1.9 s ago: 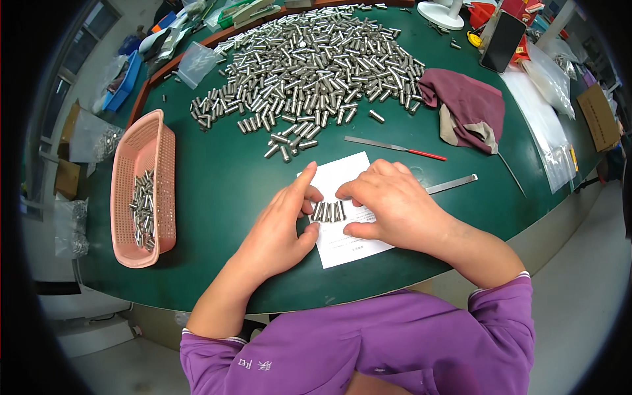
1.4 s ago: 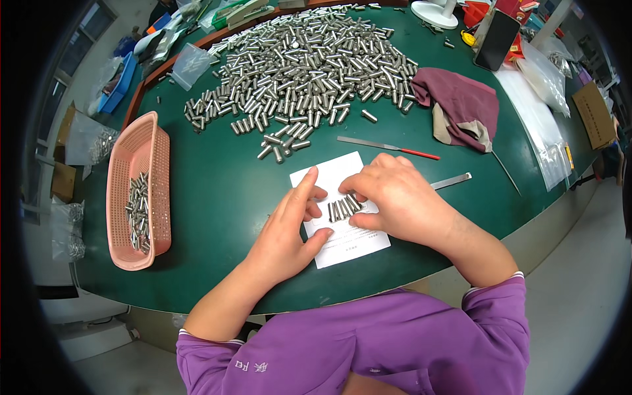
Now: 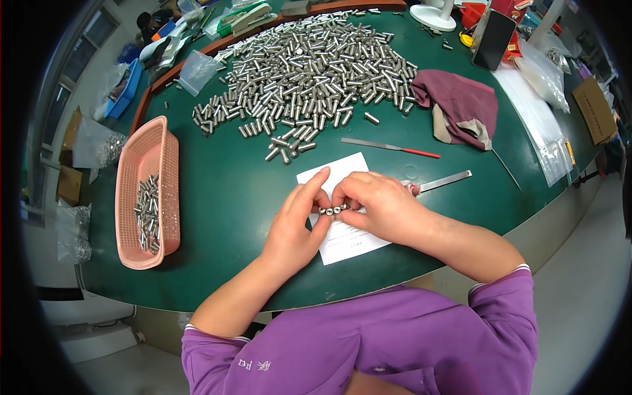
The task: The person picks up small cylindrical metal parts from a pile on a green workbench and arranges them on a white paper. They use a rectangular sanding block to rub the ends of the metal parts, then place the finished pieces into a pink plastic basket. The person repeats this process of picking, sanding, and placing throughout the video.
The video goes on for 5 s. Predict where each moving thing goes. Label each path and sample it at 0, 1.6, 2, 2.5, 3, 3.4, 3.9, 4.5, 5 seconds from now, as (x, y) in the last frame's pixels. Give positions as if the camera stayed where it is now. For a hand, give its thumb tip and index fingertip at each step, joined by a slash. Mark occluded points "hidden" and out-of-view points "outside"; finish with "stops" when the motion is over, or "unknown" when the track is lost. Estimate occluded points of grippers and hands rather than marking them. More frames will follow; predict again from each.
small bunch of metal cylinders: (335, 209) (331, 194) (330, 191) (347, 208) (340, 206) (337, 205) (345, 201) (331, 215) (326, 214)
left hand: (326, 219)/(326, 169) (303, 186)/(319, 202) (309, 191)/(317, 186) (332, 226)/(334, 215) (337, 225)/(332, 197) (329, 221)/(327, 185) (324, 217)/(347, 203) (322, 223)/(333, 198) (323, 228)/(327, 201)
right hand: (344, 217)/(343, 203) (345, 175)/(333, 183) (343, 184)/(330, 181) (358, 192)/(354, 186) (355, 213)/(344, 188) (351, 210)/(339, 192) (391, 147)/(379, 138) (495, 120)/(494, 116) (486, 168)/(488, 154)

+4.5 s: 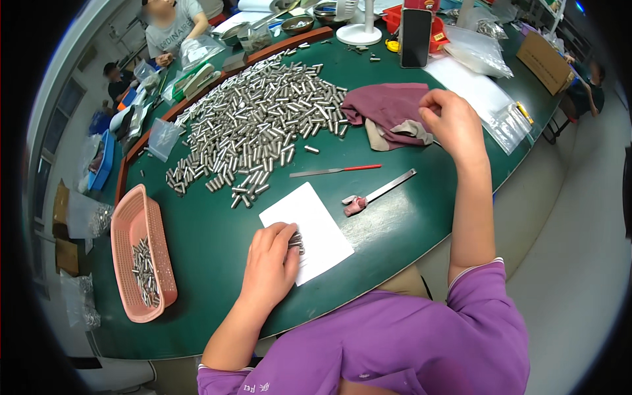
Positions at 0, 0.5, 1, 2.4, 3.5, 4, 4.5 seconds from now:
flat metal tool with pink wrapped end: (379, 193) (379, 193) (346, 141) hidden (305, 211) (298, 218) (307, 217)
left hand: (291, 252)/(294, 228) (293, 256)/(289, 232) (293, 250)/(289, 231) (286, 231)/(284, 227) (291, 233)/(291, 219) (293, 235)/(290, 220) (292, 239)/(290, 220)
right hand: (425, 115)/(425, 110) (431, 161)/(429, 147) (338, 164)/(345, 140) (263, 157)/(277, 192) (295, 140)/(297, 188) (293, 146)/(295, 194) (294, 146)/(298, 191)

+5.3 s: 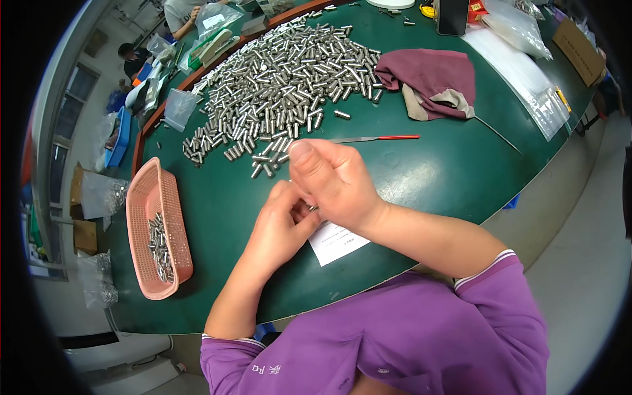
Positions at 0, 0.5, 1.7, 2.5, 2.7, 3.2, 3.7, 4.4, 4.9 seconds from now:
flat metal tool with pink wrapped end: hidden hidden (335, 178) (366, 174) stops
small bunch of metal cylinders: (312, 207) (318, 203) (329, 210) (333, 212) (329, 214) (321, 218) (338, 210) stops
single metal cylinder: hidden hidden hidden (318, 219) (315, 220) (306, 221) (322, 218) (307, 203) (301, 198)
left hand: (319, 216)/(314, 192) (322, 216)/(314, 189) (331, 231)/(317, 208) (328, 230)/(314, 190) (324, 237)/(304, 186) (298, 228)/(288, 184) (308, 231)/(306, 186) (303, 210)/(304, 189) (299, 208)/(297, 180)
right hand: (299, 138)/(307, 182) (316, 121)/(323, 176) (347, 183)/(331, 171) (346, 222)/(335, 201) (347, 227)/(330, 202) (348, 200)/(331, 191) (359, 215)/(341, 195) (332, 189)/(322, 165) (360, 140)/(357, 130)

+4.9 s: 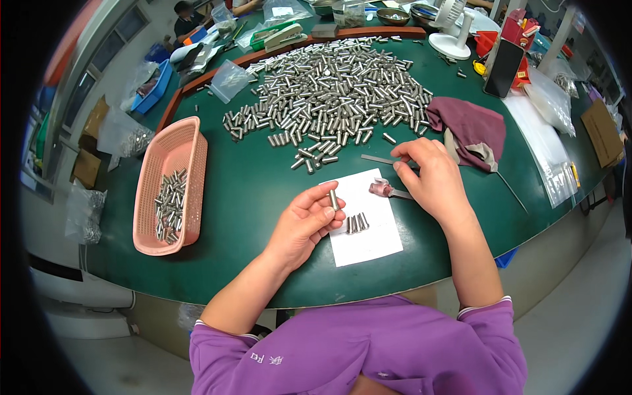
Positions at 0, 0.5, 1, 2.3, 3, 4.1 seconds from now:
single metal cylinder: (334, 200) (329, 199) (328, 197) (323, 191) (330, 188) (330, 190)
left hand: (331, 209)/(334, 184) (327, 206)/(329, 185) (325, 203)/(326, 185) (321, 197)/(323, 180) (332, 195)/(334, 179) (329, 198)/(331, 181)
right hand: (400, 165)/(400, 156) (393, 166)/(392, 157) (407, 160)/(408, 149) (449, 143)/(453, 126) (593, 75)/(569, 39) (468, 203)/(415, 197)

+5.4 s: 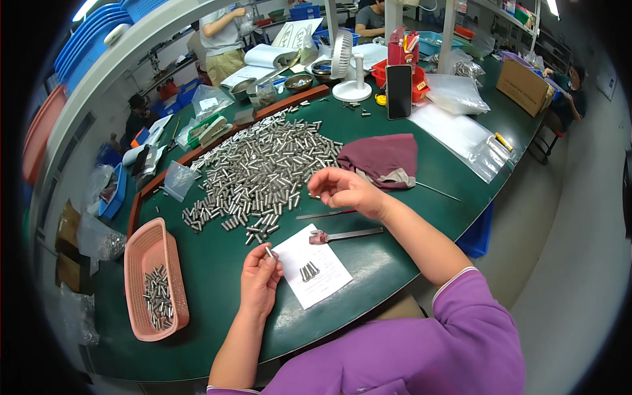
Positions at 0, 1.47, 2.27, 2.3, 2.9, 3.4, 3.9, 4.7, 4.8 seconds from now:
gray sanding block: (245, 117) (245, 117) (252, 128) (253, 128) (248, 131) (260, 130) (274, 236) (292, 222) (282, 235)
single metal cylinder: (271, 253) (282, 253) (291, 255) (292, 256) (295, 257) (282, 252) stops
left hand: (271, 258)/(267, 246) (285, 263)/(281, 246) (295, 268)/(290, 249) (296, 268)/(291, 249) (297, 268)/(292, 250) (285, 262)/(278, 244) stops
right hand: (326, 204)/(306, 190) (254, 131)/(251, 113) (262, 125)/(260, 117) (261, 124)/(259, 117) (258, 131)/(244, 122) (273, 141)/(255, 115) (295, 241)/(269, 218) (309, 231)/(282, 214) (302, 241)/(274, 223)

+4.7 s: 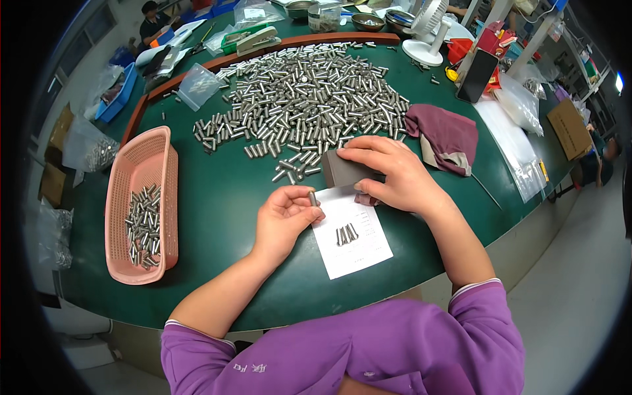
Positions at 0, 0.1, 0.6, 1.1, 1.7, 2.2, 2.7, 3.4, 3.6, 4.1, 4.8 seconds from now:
gray sanding block: (349, 169) (334, 182) (330, 182) (315, 188) (324, 178) (347, 168) (349, 162) (309, 190) (351, 163) (348, 164) (318, 185)
right hand: (362, 185)/(339, 156) (351, 195)/(328, 164) (348, 192)/(325, 159) (336, 202)/(312, 172) (345, 193)/(320, 164) (354, 185)/(333, 156) (360, 185)/(342, 152) (332, 203)/(310, 173) (362, 182)/(341, 153) (363, 184)/(343, 153) (344, 196)/(318, 168)

